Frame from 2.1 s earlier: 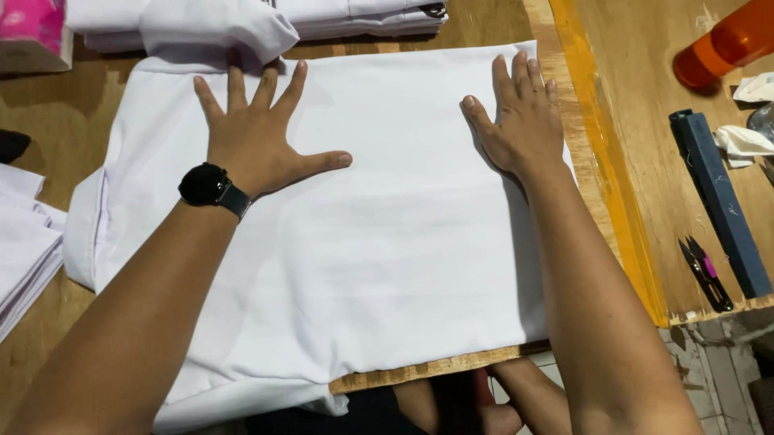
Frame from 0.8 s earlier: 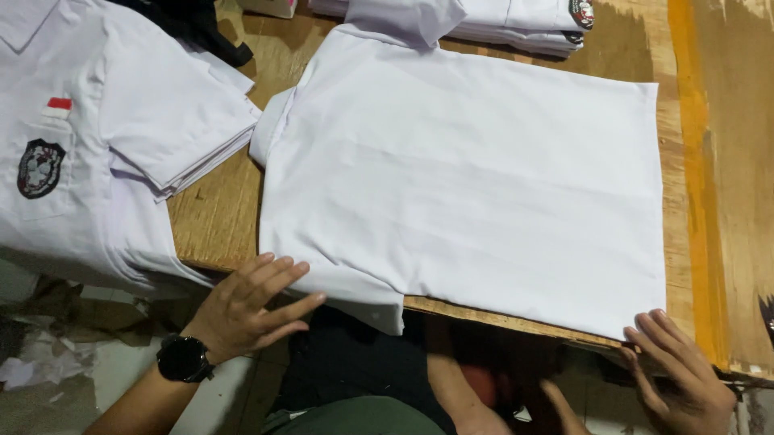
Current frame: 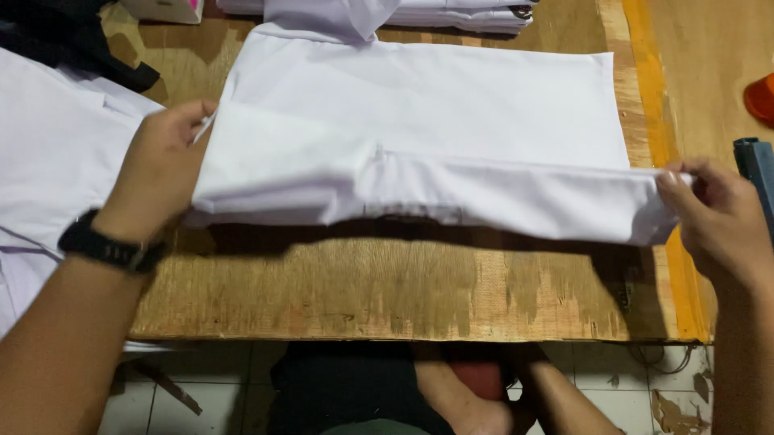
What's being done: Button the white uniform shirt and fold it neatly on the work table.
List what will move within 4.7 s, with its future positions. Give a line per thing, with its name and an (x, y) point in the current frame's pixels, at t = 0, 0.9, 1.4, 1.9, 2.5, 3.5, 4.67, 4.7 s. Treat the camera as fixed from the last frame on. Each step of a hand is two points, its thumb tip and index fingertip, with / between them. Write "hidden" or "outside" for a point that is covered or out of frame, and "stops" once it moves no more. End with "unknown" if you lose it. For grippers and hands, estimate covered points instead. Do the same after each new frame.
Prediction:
white uniform shirt: (405, 145) (413, 153) (414, 151) (418, 150) (406, 147) (432, 142) (418, 165) (415, 170)
left hand: (230, 129)/(242, 128) (239, 186)/(189, 169) (229, 173)/(191, 130) (229, 154)/(205, 126) (425, 274)/(453, 210) (425, 297)/(459, 210) (202, 215)/(193, 237) (200, 221)/(190, 245)
right hand: (663, 175)/(661, 179) (624, 210)/(651, 198) (622, 218)/(652, 199) (621, 196)/(641, 213) (622, 194)/(638, 216) (535, 229)/(564, 185) (644, 240)/(679, 234) (646, 245)/(683, 239)

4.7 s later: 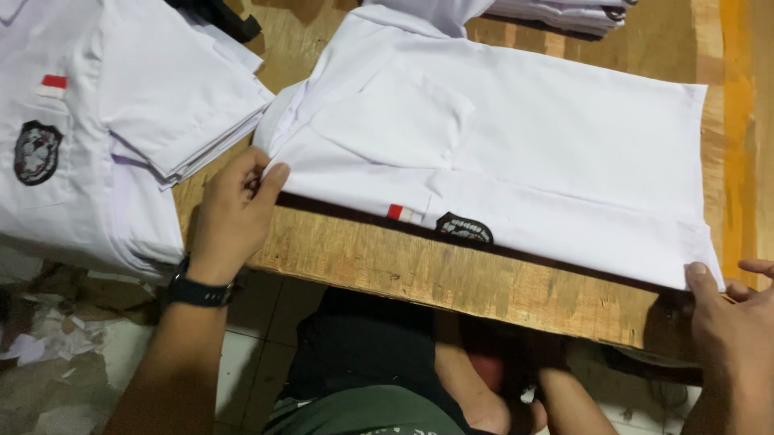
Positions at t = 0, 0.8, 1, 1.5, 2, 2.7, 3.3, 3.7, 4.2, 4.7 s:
white uniform shirt: (481, 151) (473, 179) (470, 177) (475, 182) (476, 186) (477, 182) (476, 187) stops
left hand: (281, 166)/(268, 187) (463, 255)/(491, 216) (458, 265)/(480, 224) (299, 209)/(268, 220) (292, 193)/(263, 228) (499, 332)/(522, 259) (489, 347)/(518, 263) (325, 287)/(305, 218) (280, 214)/(259, 231) (285, 219)/(263, 211)
right hand: (701, 265)/(744, 265) (608, 264)/(633, 228) (619, 268)/(647, 249) (692, 282)/(719, 275) (695, 282)/(738, 290) (672, 291)/(709, 277) (619, 303)/(663, 261) (614, 303)/(662, 261) (618, 300)/(667, 257) (606, 285)/(675, 247)

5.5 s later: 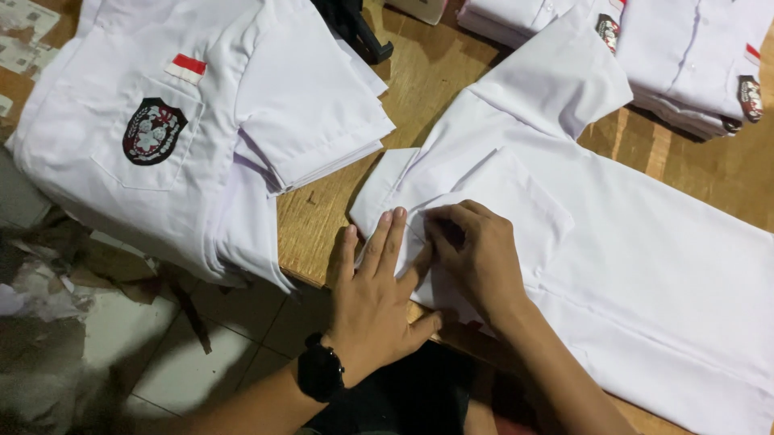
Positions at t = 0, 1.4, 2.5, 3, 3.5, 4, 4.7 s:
white uniform shirt: (568, 248) (554, 257) (577, 253) (571, 252) (571, 255) (571, 255) (530, 235)
left hand: (443, 316)/(429, 250) (483, 203)/(456, 183) (434, 172)/(471, 162) (474, 221)/(480, 173) (484, 293)/(497, 227) (503, 318)/(523, 260) (465, 312)/(487, 253)
right hand: (432, 228)/(428, 217) (539, 249)/(550, 264) (570, 293)/(550, 264) (537, 280)/(546, 319) (471, 304)/(513, 253) (518, 372)/(580, 321) (743, 394)/(753, 396)

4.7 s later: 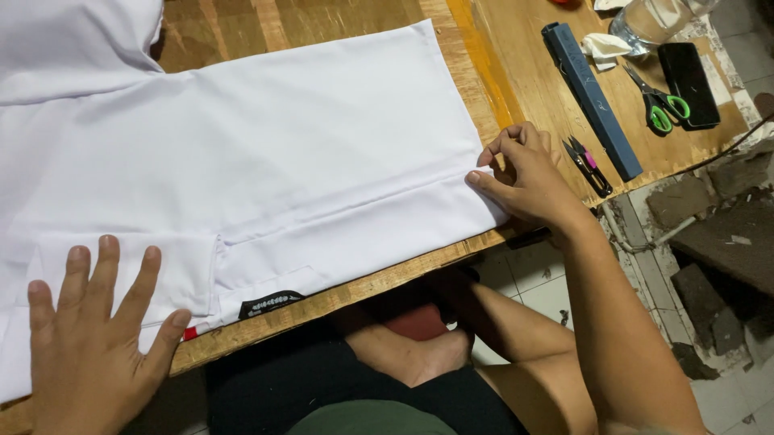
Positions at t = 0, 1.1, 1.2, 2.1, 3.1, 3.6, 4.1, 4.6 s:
white uniform shirt: (218, 187) (235, 179) (241, 175) (283, 163) (283, 163) (301, 158) (234, 190) (234, 190)
left hand: (180, 321)/(153, 252) (414, 260)/(413, 193) (415, 259)/(414, 195) (411, 247)/(416, 195) (422, 246)/(420, 197) (424, 244)/(424, 193) (416, 251)/(409, 203) (353, 320)/(318, 251)
right hand: (470, 178)/(482, 171) (418, 204)/(412, 188) (419, 206)/(412, 188) (426, 197)/(419, 193) (500, 171)/(504, 158) (484, 179)/(482, 171) (406, 224)/(402, 208) (351, 226)/(349, 213)

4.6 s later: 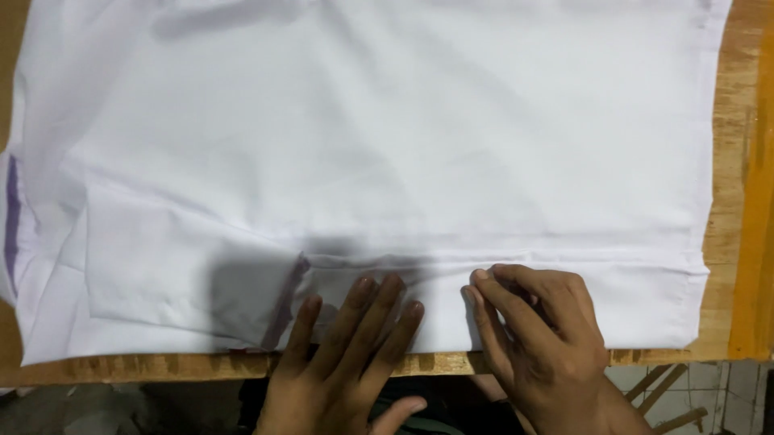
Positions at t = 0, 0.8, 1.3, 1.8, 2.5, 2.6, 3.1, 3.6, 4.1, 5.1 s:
left hand: (429, 394)/(416, 303) (438, 362)/(419, 255) (402, 377)/(393, 288) (378, 371)/(368, 325) outside/(442, 310) (438, 407)/(444, 300) outside/(339, 325) (331, 369)/(300, 272) (215, 319)/(172, 244) outside/(33, 58)
right hand: (471, 287)/(477, 276) (429, 326)/(432, 289) (430, 323)/(434, 289) (372, 350)/(378, 296) (539, 331)/(587, 247) (534, 320)/(582, 244) (555, 358)/(634, 278) (510, 322)/(577, 274) (598, 294)/(672, 215) (670, 201)/(733, 152)

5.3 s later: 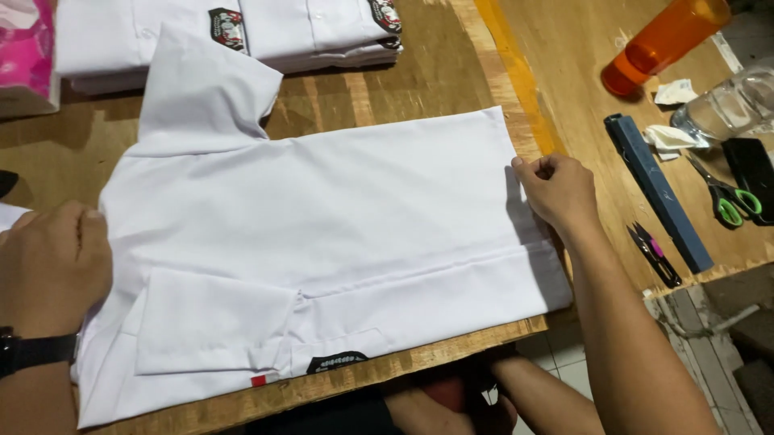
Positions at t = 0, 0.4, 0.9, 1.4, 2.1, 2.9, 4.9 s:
white uniform shirt: (314, 248) (326, 244) (322, 245) (322, 245) (320, 242) (320, 265) (316, 277)
left hand: (87, 214)/(82, 246) (89, 201)/(94, 213) (217, 248)/(180, 183) (221, 206)/(183, 148) (144, 158)/(106, 133) (126, 224)/(99, 200) (214, 254)/(230, 217)
right hand: (516, 161)/(528, 185) (527, 151)/(544, 167) (441, 203)/(455, 153) (455, 164)/(464, 127) (496, 125)/(497, 104) (448, 212)/(435, 189) (530, 159)/(539, 173)

